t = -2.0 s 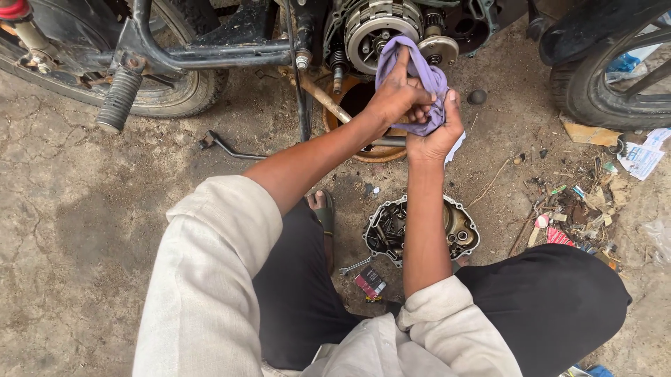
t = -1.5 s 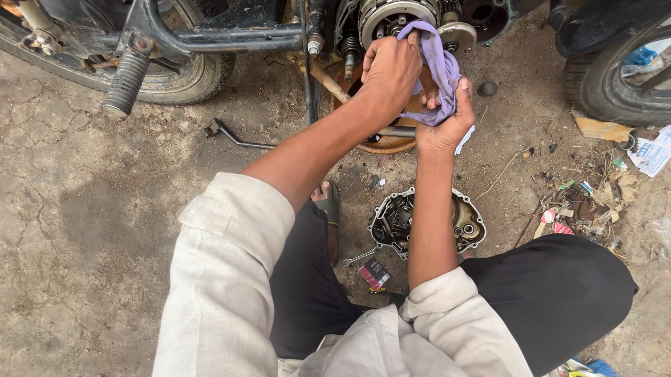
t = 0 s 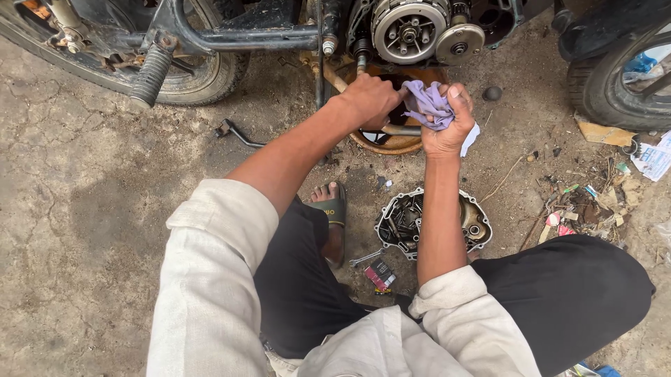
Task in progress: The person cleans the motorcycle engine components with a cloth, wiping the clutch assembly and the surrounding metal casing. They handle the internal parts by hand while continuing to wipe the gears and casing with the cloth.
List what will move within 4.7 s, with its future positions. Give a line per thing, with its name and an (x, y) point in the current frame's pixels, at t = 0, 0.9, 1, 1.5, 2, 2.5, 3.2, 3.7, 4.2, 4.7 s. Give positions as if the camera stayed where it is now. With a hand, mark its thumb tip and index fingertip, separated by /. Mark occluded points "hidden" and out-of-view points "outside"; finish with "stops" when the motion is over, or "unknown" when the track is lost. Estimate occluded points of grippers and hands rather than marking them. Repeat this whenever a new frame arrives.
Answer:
purple cloth: (430, 104) (440, 71) (438, 70) (440, 74) (430, 70) (430, 71) (434, 65) (432, 71) (425, 65) (424, 66)
left hand: (380, 116)/(400, 91) (427, 88)/(411, 27) (432, 85)/(413, 25) (411, 101)/(403, 52) (384, 83)/(402, 31) (403, 80)/(396, 17) (438, 83)/(395, 26) (429, 71)/(405, 27) (374, 59)/(397, 17) (397, 77)/(388, 15)

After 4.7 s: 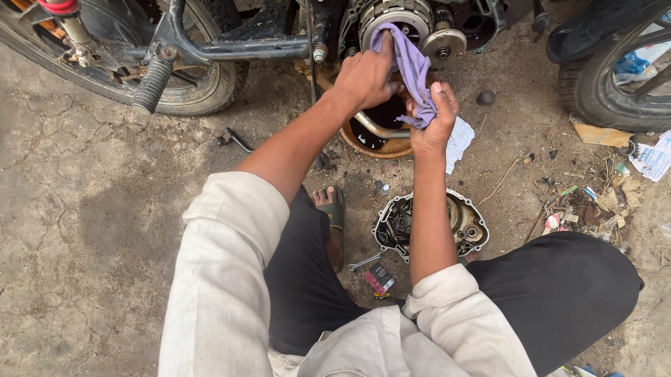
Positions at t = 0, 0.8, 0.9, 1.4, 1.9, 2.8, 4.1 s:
purple cloth: (414, 73) (423, 73) (427, 73) (418, 73) (409, 91) (409, 81) (408, 82)
left hand: (390, 84)/(379, 27) (432, 92)/(399, 50) (441, 88)/(400, 41) (415, 85)/(390, 29) (403, 106)/(379, 75) (372, 76)/(373, 44) (391, 92)/(373, 42)
right hand: (438, 85)/(435, 98) (445, 89)/(440, 99) (452, 88)/(444, 96) (442, 86)/(437, 96) (440, 86)/(433, 96) (437, 85)/(432, 97) (432, 87)/(426, 94)

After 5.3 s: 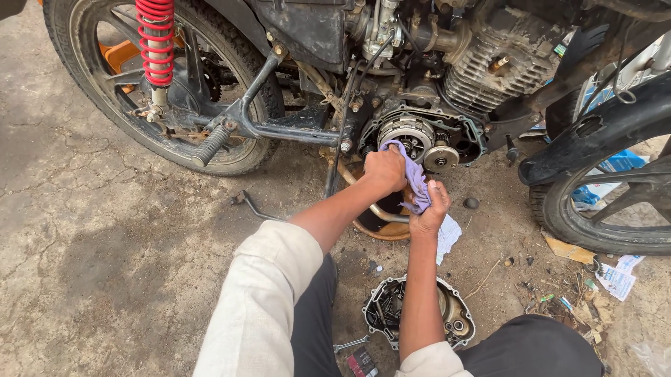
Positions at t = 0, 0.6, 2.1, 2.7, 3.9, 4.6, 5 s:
purple cloth: (415, 177) (411, 179) (410, 181) (401, 183) (382, 205) (381, 207) (391, 202)
left hand: (401, 179)/(389, 148) (384, 156)/(385, 154) (393, 176)/(383, 165) (389, 182)/(391, 163) (404, 187)/(391, 156) (427, 174)/(402, 168) (386, 185)/(383, 186)
right hand: (433, 181)/(429, 187) (432, 182)/(427, 189) (430, 182)/(428, 195) (385, 201)/(383, 208) (386, 200)/(382, 198) (389, 202)/(385, 196) (387, 206)/(385, 206)

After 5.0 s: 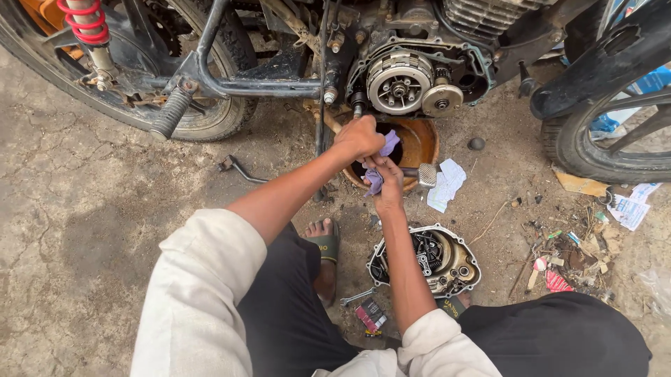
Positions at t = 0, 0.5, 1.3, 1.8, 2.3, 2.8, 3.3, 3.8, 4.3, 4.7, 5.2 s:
purple cloth: (382, 157) (387, 156) (437, 168) (426, 181) (413, 183) (413, 160) (417, 157) (418, 152) stops
left hand: (374, 139)/(371, 140) (368, 154)/(376, 146) (388, 154)/(396, 140) (396, 156)/(411, 143) (395, 173)/(407, 166) (383, 130)/(377, 119) (394, 133)/(390, 118) (392, 154)/(391, 110) (388, 150)/(393, 108) (385, 151)/(393, 110) (388, 144)/(390, 105)
right hand: (377, 161)/(375, 161) (399, 152)/(394, 140) (475, 177)/(458, 169) (471, 186)/(457, 197) (435, 175)/(433, 188) (440, 161)/(434, 174) (440, 161)/(433, 173) (441, 161)/(430, 173) stops

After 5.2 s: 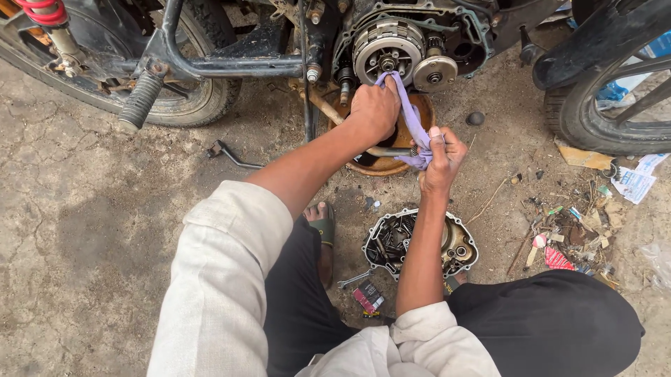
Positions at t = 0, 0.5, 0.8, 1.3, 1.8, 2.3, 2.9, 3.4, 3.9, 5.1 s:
purple cloth: (413, 121) (412, 123) (417, 120) (416, 121) (408, 126) (409, 123) (411, 126) (423, 117) stops
left hand: (384, 115)/(385, 73) (375, 115)/(373, 91) (399, 118)/(391, 73) (415, 101)/(386, 78) (399, 136)/(386, 94) (384, 136)/(382, 82) (387, 135)/(388, 82) (410, 118)/(395, 76) (414, 109)/(396, 75) (402, 131)/(397, 75)

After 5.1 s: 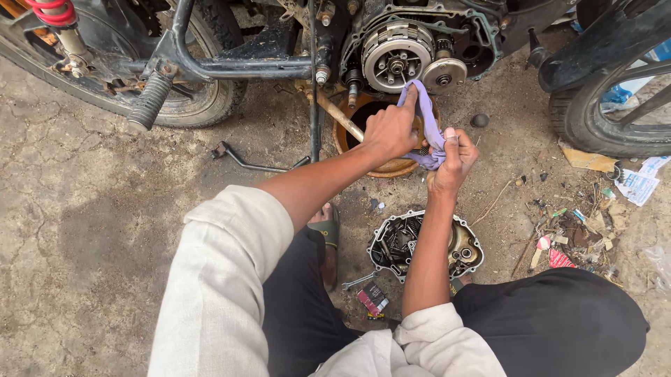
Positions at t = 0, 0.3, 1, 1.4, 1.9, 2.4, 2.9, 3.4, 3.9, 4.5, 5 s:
purple cloth: (431, 126) (428, 124) (429, 122) (435, 124) (433, 123) (433, 120) (431, 118) (417, 109) (421, 115) (434, 121) (440, 111)
left hand: (410, 136)/(405, 81) (420, 135)/(401, 79) (418, 127)/(397, 75) (424, 121)/(410, 97) (403, 141)/(405, 86) (420, 127)/(405, 72) (415, 123)/(397, 78) (404, 115)/(381, 62) (416, 106)/(402, 91) (421, 103)/(415, 84) (427, 117)/(435, 106)
right hand: (450, 130)/(439, 139) (449, 131)/(440, 141) (447, 130)/(438, 141) (450, 129)/(441, 141) (455, 128)/(446, 140) (453, 127)/(445, 140) (455, 126)/(447, 137) (431, 127)/(427, 134) (432, 127)/(427, 135) (446, 127)/(439, 134) (448, 125)/(444, 122)

